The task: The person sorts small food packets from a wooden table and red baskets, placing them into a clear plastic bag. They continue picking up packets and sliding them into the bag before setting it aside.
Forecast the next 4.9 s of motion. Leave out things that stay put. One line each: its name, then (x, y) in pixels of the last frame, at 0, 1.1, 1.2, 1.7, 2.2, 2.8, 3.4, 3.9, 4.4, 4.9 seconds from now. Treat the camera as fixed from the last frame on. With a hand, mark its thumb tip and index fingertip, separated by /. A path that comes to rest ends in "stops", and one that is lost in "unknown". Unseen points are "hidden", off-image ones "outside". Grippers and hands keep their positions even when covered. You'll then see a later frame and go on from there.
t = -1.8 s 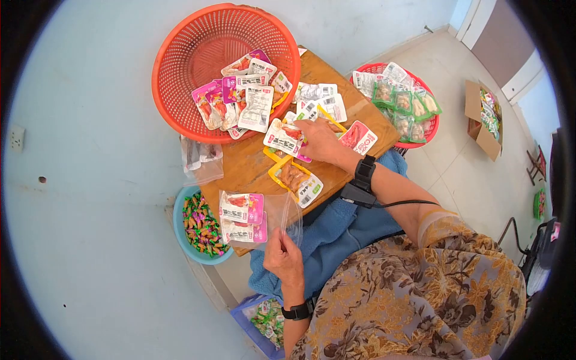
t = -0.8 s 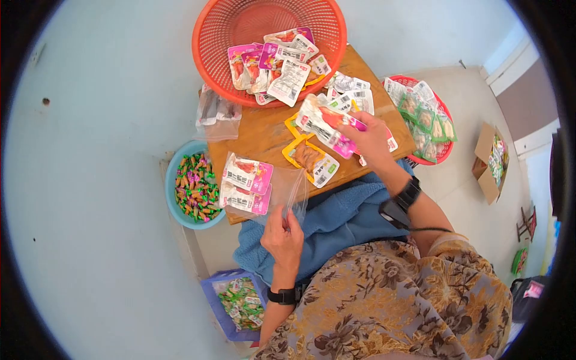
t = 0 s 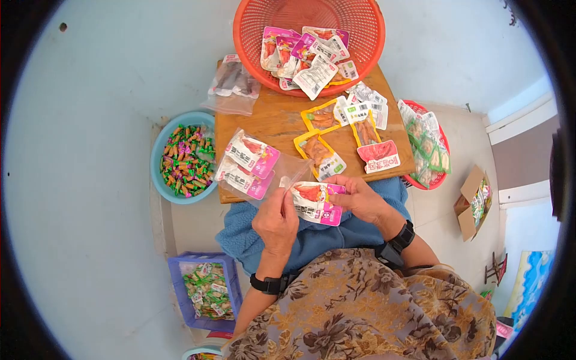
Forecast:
clear zip bag with pink packets: (260, 171) (265, 171) (266, 172) (271, 173) (276, 172) (276, 173) (275, 174) (267, 172) (258, 172) (249, 175)
pink and white snack packets: (317, 202) (238, 180) (236, 180) (249, 176) (254, 174) (254, 176) (253, 177) (244, 178) (238, 179) (226, 181)
pink and white snack packet: (377, 112) (377, 112) (377, 112) (377, 112) (377, 112) (383, 129) (378, 134) (384, 131) (327, 198) (275, 175)
right hand: (328, 200)/(319, 190) (252, 183)/(246, 171) (256, 187)/(252, 177) (333, 159)/(330, 158) (379, 122)/(382, 120) (398, 131)/(396, 125) (390, 140)/(390, 133) (393, 137)/(390, 127) (346, 196)/(332, 184) (295, 182)/(285, 169)

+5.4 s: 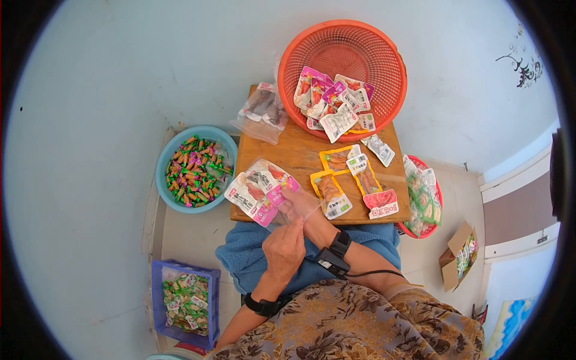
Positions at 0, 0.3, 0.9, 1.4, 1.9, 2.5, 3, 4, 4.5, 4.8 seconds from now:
clear zip bag with pink packets: (270, 196) (271, 194) (285, 198) (292, 200) (288, 198) (311, 235) (285, 269) (283, 272) (290, 271) (298, 268)
pink and white snack packets: (249, 200) (253, 198) (265, 202) (272, 199) (269, 201) hidden hidden hidden hidden hidden
pink and white snack packet: (272, 183) (272, 179) (282, 181) (289, 182) (287, 183) hidden hidden hidden hidden hidden
left hand: (299, 227)/(299, 219) (298, 227)/(298, 218) (280, 252)/(277, 245) (292, 234)/(303, 214) (296, 233)/(300, 216) (242, 214)/(255, 206) (237, 271)/(250, 271) (273, 279)/(266, 271) (275, 276)/(274, 276) (275, 276)/(276, 276)
right hand: (283, 187)/(278, 183) (282, 181)/(277, 181) (312, 210)/(306, 211) (332, 205)/(330, 191) (328, 200)/(325, 192) (345, 193)/(341, 194) (326, 241)/(320, 245) (300, 254)/(298, 256) (306, 251)/(304, 252) (305, 261)/(305, 255)

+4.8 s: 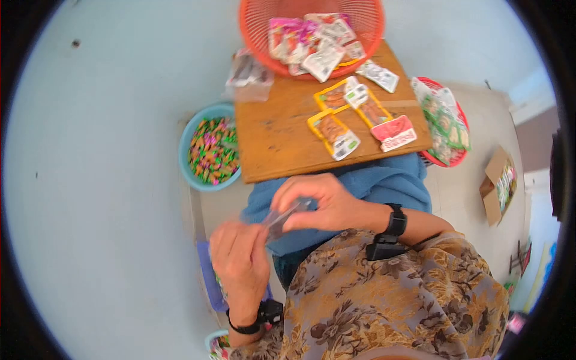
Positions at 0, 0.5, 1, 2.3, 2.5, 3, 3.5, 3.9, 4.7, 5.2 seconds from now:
clear zip bag with pink packets: (281, 220) (269, 242) (267, 243) (267, 241) (271, 235) (272, 243) (272, 217) (309, 186) (448, 98) (440, 99)
left hand: (261, 231)/(258, 232) (249, 251)/(245, 249) (223, 262)/(217, 250) (249, 229)/(249, 236) (259, 218)/(261, 224) (275, 218)/(275, 216) (240, 209)/(257, 202) (311, 199)/(299, 182) (331, 125)/(317, 115) (328, 124)/(313, 114)
right hand: (286, 211)/(287, 205) (284, 233)/(286, 229) (280, 231)/(282, 228) (300, 255)/(285, 244) (304, 252)/(286, 239) (303, 240)/(277, 219) (296, 219)/(288, 198) (331, 189)/(322, 174) (458, 97)/(457, 94) (441, 87)/(440, 102)

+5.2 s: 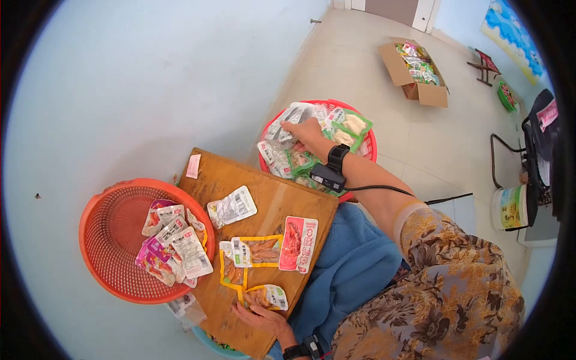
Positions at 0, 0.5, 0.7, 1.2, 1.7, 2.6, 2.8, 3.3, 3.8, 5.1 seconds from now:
yellow-edged snack packet: (265, 297) (265, 297) (265, 297) (265, 297) (265, 297) (265, 296) (265, 294) (267, 290) (276, 266) (271, 264)
yellow-edged snack packet: (232, 267) (232, 267) (232, 267) (232, 267) (232, 267) (232, 267) (232, 267) (230, 271) (230, 242) (229, 243)
yellow-edged snack packet: (256, 251) (256, 251) (256, 251) (256, 251) (256, 251) (256, 251) (256, 251) (251, 254) (247, 244) (248, 240)
red and white snack packet: (298, 244) (298, 244) (298, 244) (298, 244) (298, 244) (290, 245) (289, 245) (286, 237) (288, 235) (291, 230)
left hand: (251, 305)/(237, 303) (251, 308)/(238, 306) (251, 310)/(238, 307) (251, 311)/(238, 307) (250, 308)/(237, 305) (254, 304)/(237, 306) (255, 302)/(237, 304) (252, 292)/(233, 290) (256, 263)/(237, 259) (198, 266)/(178, 258)
right hand: (282, 125)/(298, 131) (283, 129)/(283, 105) (281, 144)/(280, 130) (284, 147)/(282, 129) (285, 146)/(281, 124) (285, 265)/(266, 246) (284, 264)/(266, 245) (282, 260)/(265, 243) (280, 259)/(269, 240) (279, 257)/(270, 240)

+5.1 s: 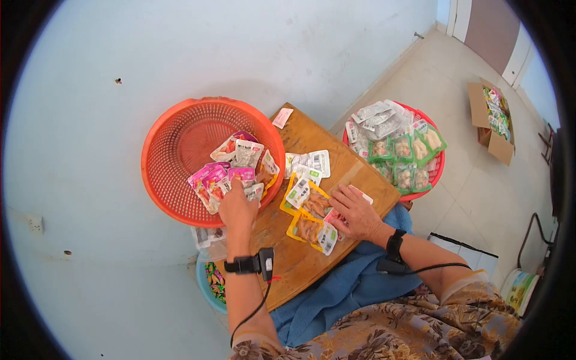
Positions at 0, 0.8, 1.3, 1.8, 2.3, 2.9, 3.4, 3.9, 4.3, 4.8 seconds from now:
large orange plastic basket: (213, 162) (213, 162) (213, 162) (217, 157) (215, 159) (219, 157) (227, 164) (236, 172) (229, 170) (176, 181)
small bunch of white and purple packets: (243, 183) (283, 255) stops
pile of pink and white snack packets: (229, 173) (229, 173) (229, 173) (247, 176) (248, 177) (246, 178) (255, 182) (264, 187) (276, 196) (271, 190)
left hand: (255, 201)/(239, 186) (235, 198)/(217, 193) (222, 186)/(206, 186) (233, 197)/(223, 190) (243, 219)/(231, 208) (193, 206)/(196, 203) unknown

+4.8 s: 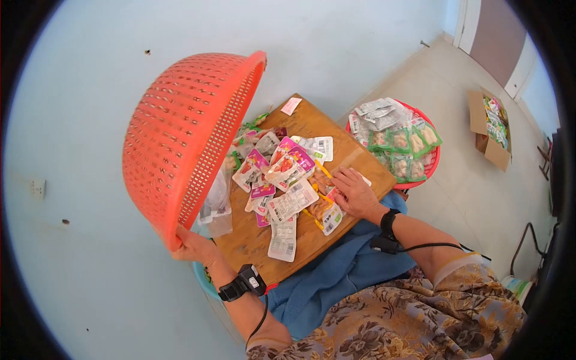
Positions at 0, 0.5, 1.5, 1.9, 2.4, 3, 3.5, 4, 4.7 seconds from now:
large orange plastic basket: (192, 146) (124, 270) (225, 341) (222, 302) (209, 284) (213, 274) stops
empty clear zip bag: (216, 191) (216, 191) (216, 191) (216, 191) (216, 191) (216, 191) (210, 173) (209, 183) (243, 249)
left hand: (169, 221)/(161, 217) (165, 324)/(161, 315) (259, 357)/(256, 354) (247, 319)/(246, 315) (238, 300)/(234, 298) (202, 255)/(200, 254) (223, 197)/(217, 197) (183, 205)/(184, 206) (225, 290)/(222, 275)
right hand: (337, 195)/(334, 181) (336, 194)/(332, 181) (335, 191)/(332, 177) (335, 190)/(332, 177) (336, 191)/(332, 179) (335, 195)/(332, 181) (337, 195)/(333, 181) (340, 193)/(336, 181) (300, 256)/(282, 224)

